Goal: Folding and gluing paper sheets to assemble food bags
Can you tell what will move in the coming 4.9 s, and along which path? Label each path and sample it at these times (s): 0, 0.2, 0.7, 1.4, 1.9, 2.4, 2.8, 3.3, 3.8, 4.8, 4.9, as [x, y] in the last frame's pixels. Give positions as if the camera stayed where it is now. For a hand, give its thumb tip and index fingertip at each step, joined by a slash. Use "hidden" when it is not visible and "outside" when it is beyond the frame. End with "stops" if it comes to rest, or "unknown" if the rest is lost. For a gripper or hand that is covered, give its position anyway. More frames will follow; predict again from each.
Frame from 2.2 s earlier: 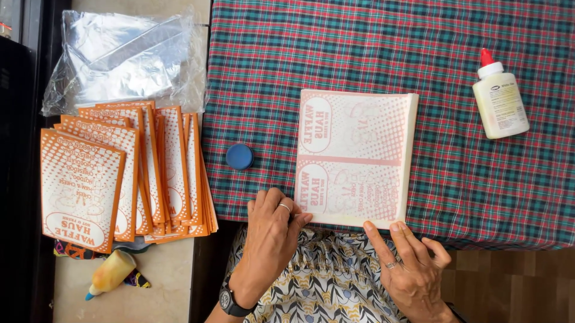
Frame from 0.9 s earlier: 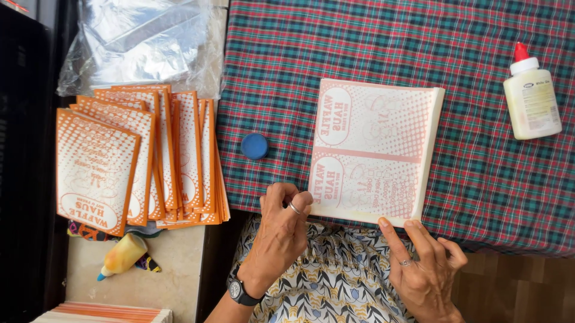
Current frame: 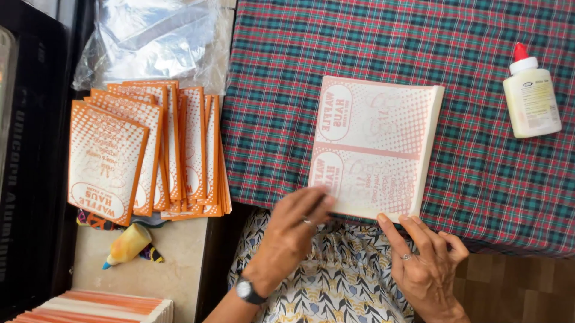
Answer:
orange and white Waffle Haus paper bag sheet: [376, 150] [374, 148] [377, 151] [378, 151] [374, 151] [365, 151] [360, 149] [355, 149] [339, 161] [343, 186] [353, 193]
small round blue jar: hidden hidden hidden [386, 224] [426, 226] [456, 231] [412, 195] [457, 91] stops
left hand: [327, 216]/[334, 197] [300, 205]/[302, 187] [334, 210]/[344, 218] [383, 243]/[399, 225] [355, 229]/[362, 213] [348, 229]/[346, 209] [370, 240]/[385, 228] [378, 232]/[385, 227] [379, 207]/[395, 194] [375, 150]/[366, 148] [381, 153]/[364, 155]
right hand: [403, 233]/[383, 219] [404, 234]/[384, 218] [418, 240]/[401, 228] [395, 254]/[395, 223] [410, 233]/[420, 224] [438, 233]/[455, 227] [390, 196]/[404, 185] [435, 101]/[463, 82] [402, 177]/[408, 162] [385, 213]/[391, 204] [401, 215]/[407, 205]

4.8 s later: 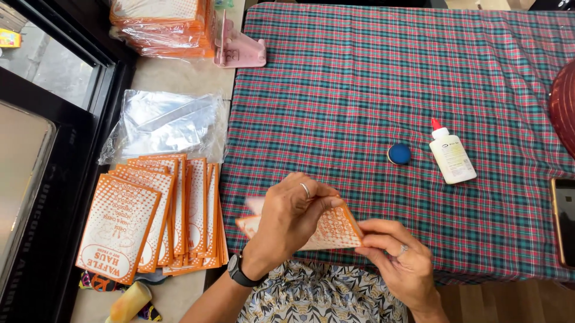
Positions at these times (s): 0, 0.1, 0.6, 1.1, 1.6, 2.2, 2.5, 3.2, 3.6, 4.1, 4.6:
orange and white Waffle Haus paper bag sheet: [322, 229] [329, 233] [340, 242] [345, 234] [342, 204] stops
small round blue jar: [399, 154] [399, 154] [399, 154] [399, 154] [399, 154] [399, 154] [399, 154] [352, 231] [377, 245] [369, 186] [353, 204]
left hand: [339, 200]/[333, 199] [342, 202]/[332, 204] [347, 223]/[341, 220] [352, 211]/[353, 207] [317, 254]/[321, 244] [315, 253]/[319, 241] [315, 251]/[317, 242] [310, 243]/[320, 241] [312, 241]/[318, 242] [316, 244]/[340, 242] [311, 255]/[337, 247]
right hand: [357, 249]/[359, 241] [368, 249]/[371, 240] [387, 253]/[384, 249] [380, 243]/[392, 221] [361, 259]/[359, 254] [356, 259]/[354, 252] [355, 258]/[352, 251] [346, 238]/[348, 222] [376, 251]/[377, 234] [359, 189]/[365, 172] [345, 211]/[347, 195]

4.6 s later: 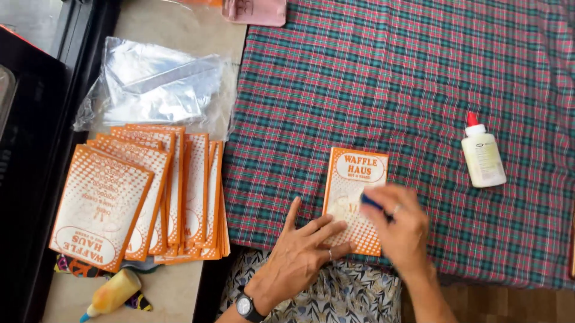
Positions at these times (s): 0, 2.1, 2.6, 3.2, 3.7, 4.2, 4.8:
orange and white Waffle Haus paper bag sheet: [355, 201] [337, 252] [316, 240] [124, 209] [130, 216] [126, 217] [126, 217]
small round blue jar: [373, 203] hidden [478, 271] [448, 225] [258, 189] [262, 181] [262, 181]
white glue bottle with red nozzle: [482, 156] [482, 156] [482, 156] [482, 156] [482, 156] [479, 155] [334, 201]
left hand: [321, 253]/[350, 248] [296, 260]/[307, 249] [282, 246]/[293, 223] [90, 170]/[79, 158] [130, 175]/[77, 157] [204, 160]/[190, 143] [342, 218]/[346, 180]

